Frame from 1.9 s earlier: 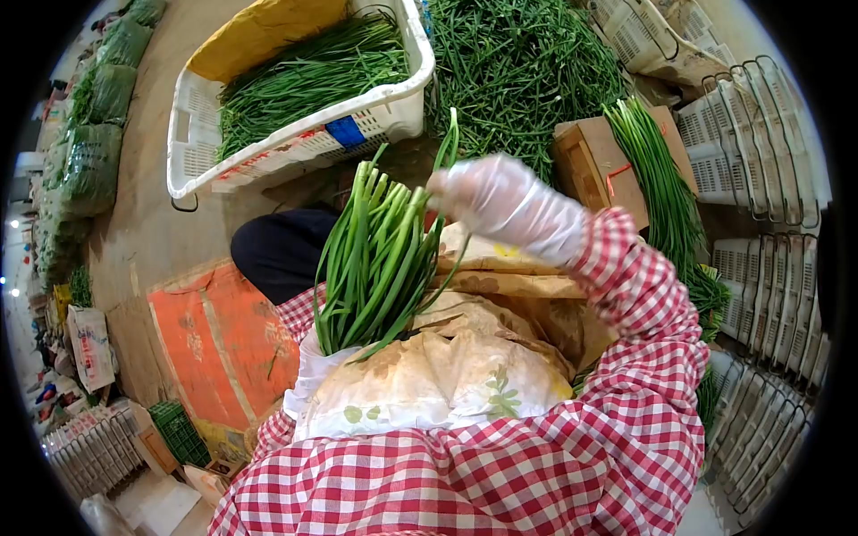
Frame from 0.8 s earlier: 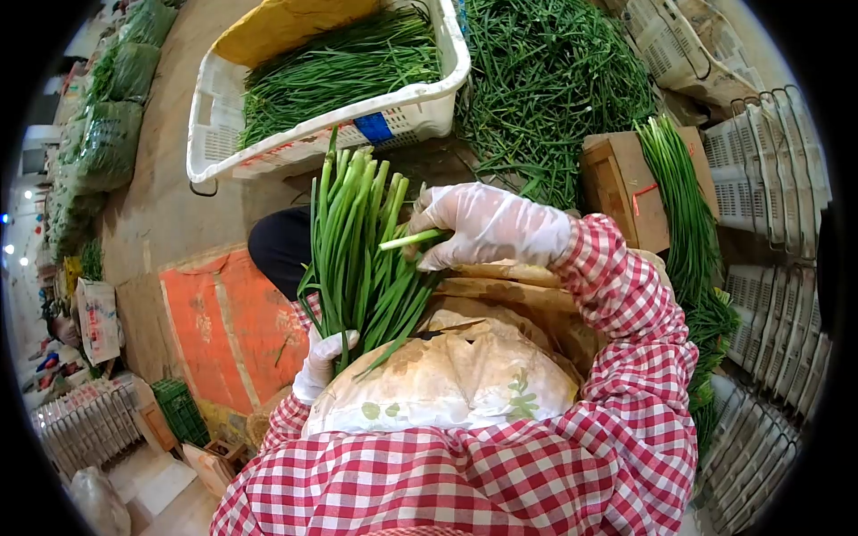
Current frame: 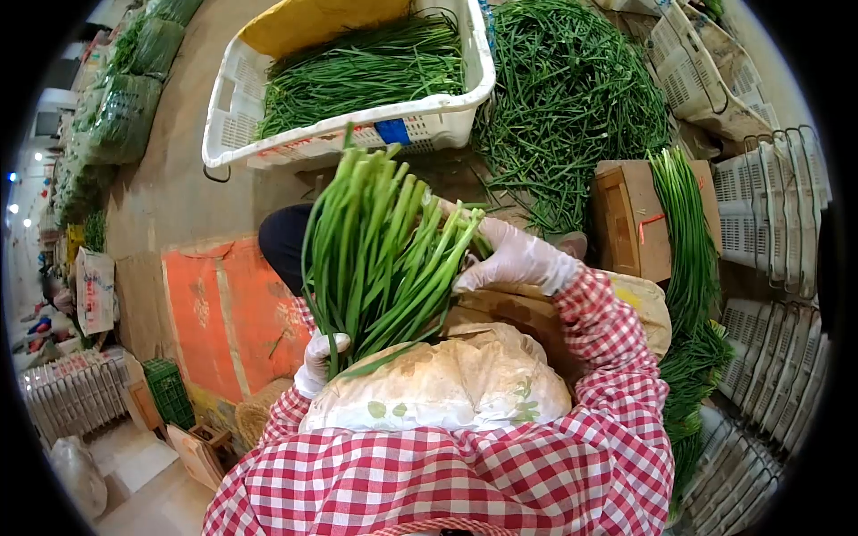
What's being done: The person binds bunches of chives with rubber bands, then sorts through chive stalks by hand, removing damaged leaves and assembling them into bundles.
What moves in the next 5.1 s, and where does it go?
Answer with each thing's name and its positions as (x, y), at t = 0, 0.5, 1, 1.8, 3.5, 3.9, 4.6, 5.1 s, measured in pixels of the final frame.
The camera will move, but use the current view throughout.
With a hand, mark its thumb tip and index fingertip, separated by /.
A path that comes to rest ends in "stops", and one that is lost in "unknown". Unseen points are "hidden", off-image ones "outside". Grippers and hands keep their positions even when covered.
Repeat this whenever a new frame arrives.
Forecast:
bunch of green chives: (378, 257) (383, 260) (388, 252) (408, 246) (454, 238) (459, 231) (421, 247) (402, 248)
single chive stalk: (476, 241) (563, 182) (435, 247) (485, 179) (572, 144) hidden hidden hidden
left hand: (338, 335)/(361, 308) (342, 340)/(364, 307) (347, 337)/(368, 306) (355, 330)/(373, 301) (378, 274)/(414, 263) (412, 305)/(429, 257) (379, 325)/(399, 281) (368, 330)/(382, 282)
right hand: (455, 292)/(427, 204) (523, 177)/(524, 170) (437, 234)/(446, 222) (461, 202)/(458, 187) (584, 144)/(585, 147) (681, 199)/(706, 183) (513, 178)/(514, 175) (549, 136)/(564, 140)

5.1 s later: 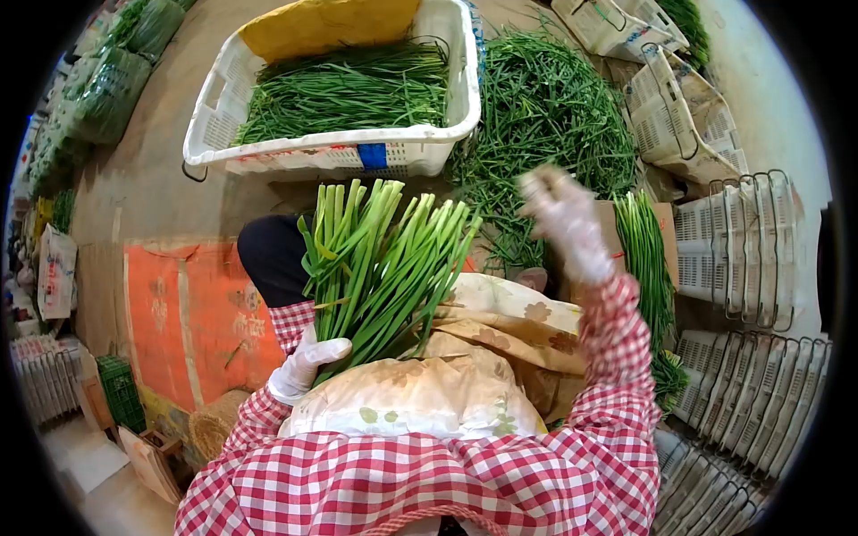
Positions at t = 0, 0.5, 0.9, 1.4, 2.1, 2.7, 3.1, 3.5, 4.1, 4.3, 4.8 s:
bunch of green chives: (381, 271) (389, 275) (400, 283) (416, 288) (419, 300) (428, 308) (431, 301) (442, 317) (438, 314) (425, 307) (414, 290)
left hand: (344, 347)/(357, 302) (365, 346)/(375, 311) (387, 345)/(382, 291) (388, 336)/(371, 288) (395, 344)/(382, 287) (399, 354)/(385, 293) (403, 348)/(403, 284) (400, 349)/(428, 318) (409, 368)/(420, 316) (391, 355)/(390, 297) (359, 309)/(382, 303)
right hand: (530, 178)/(541, 182) (544, 195)/(538, 179) (415, 275)/(429, 238) (515, 177)/(513, 183) (551, 156)/(520, 169) (443, 250)/(454, 259) (499, 274)/(525, 282) (552, 257)/(557, 253) (472, 243)/(474, 245) (540, 191)/(532, 198) (477, 162)/(475, 193)

